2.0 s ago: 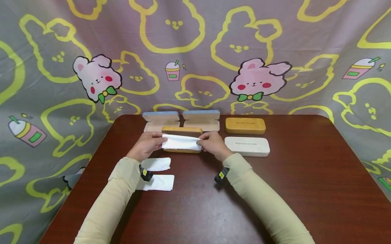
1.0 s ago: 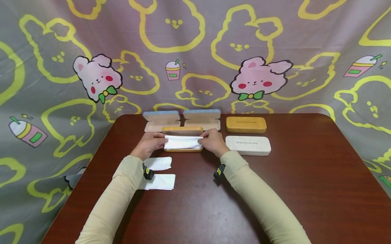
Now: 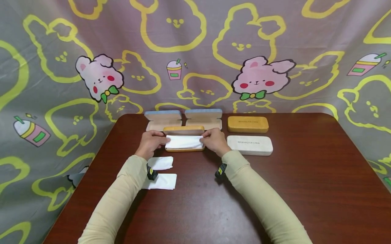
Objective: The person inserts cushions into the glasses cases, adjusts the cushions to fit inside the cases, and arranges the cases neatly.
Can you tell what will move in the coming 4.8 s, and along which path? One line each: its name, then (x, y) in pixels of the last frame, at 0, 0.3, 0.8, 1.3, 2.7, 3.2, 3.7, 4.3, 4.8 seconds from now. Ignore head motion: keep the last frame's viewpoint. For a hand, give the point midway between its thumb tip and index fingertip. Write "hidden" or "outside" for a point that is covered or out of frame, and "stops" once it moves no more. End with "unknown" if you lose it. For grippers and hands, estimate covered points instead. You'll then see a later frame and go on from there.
yellow glasses case: (185, 134) (185, 134) (185, 134) (185, 134) (184, 138) (184, 140) stops
left hand: (166, 138) (167, 138) (166, 138) (161, 136) (165, 137) (165, 140) (164, 143) (156, 148) (150, 157)
right hand: (200, 140) (200, 140) (201, 138) (207, 132) (202, 133) (202, 139) (203, 140) (202, 145) (202, 149)

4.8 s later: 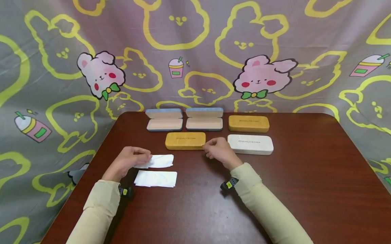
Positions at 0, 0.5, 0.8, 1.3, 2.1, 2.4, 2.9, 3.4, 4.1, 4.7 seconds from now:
white folded cushion cloth: (156, 179) (156, 179) (156, 179) (156, 179) (156, 179) (156, 179) (156, 177) (159, 169) (173, 155) (187, 141)
left hand: (150, 155) (145, 162) (141, 164) (138, 171) (140, 175) (139, 176) (138, 173) (141, 164) (159, 152) (172, 138)
right hand: (203, 147) (192, 158) (183, 166) (176, 174) (177, 174) (176, 174) (174, 172) (175, 163) (187, 151) (203, 138)

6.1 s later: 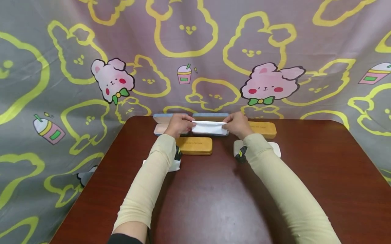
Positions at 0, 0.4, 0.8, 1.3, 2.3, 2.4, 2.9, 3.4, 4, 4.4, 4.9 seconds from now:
right hand: (223, 126) (224, 126) (224, 126) (224, 127) (225, 125) (225, 125) (226, 125) (229, 122) (229, 118) (229, 120) (229, 122)

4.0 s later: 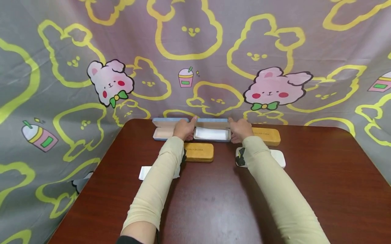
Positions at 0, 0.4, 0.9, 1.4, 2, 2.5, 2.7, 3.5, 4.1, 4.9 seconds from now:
left hand: (195, 124) (194, 124) (195, 127) (195, 129) (192, 132) (184, 136) (181, 140) (166, 152) (155, 162) (145, 167)
right hand: (231, 123) (232, 125) (231, 127) (232, 132) (231, 134) (226, 135) (221, 138) (190, 154) (176, 164) (176, 171)

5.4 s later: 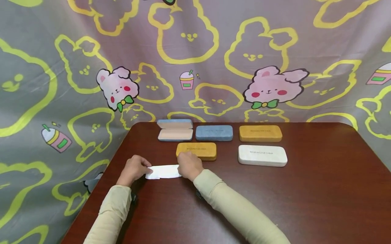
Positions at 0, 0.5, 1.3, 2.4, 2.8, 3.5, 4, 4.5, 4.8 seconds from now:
white folded cushion cloth: (164, 171) (164, 171) (166, 168) (170, 148) (172, 141) (172, 134) stops
left hand: (150, 171) (150, 169) (153, 162) (157, 141) (159, 135) (159, 130) stops
right hand: (181, 168) (182, 168) (186, 167) (191, 150) (192, 143) (191, 134) (190, 132) stops

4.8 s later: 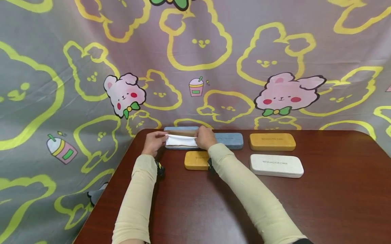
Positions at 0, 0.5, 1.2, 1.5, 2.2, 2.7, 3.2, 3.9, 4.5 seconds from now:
blue glasses case: (181, 134) (181, 134) (181, 134) (181, 134) (182, 134) (182, 135) (182, 137) (181, 141) (181, 141)
right hand: (197, 141) (198, 139) (197, 139) (201, 135) (197, 128) (198, 129) (197, 132) stops

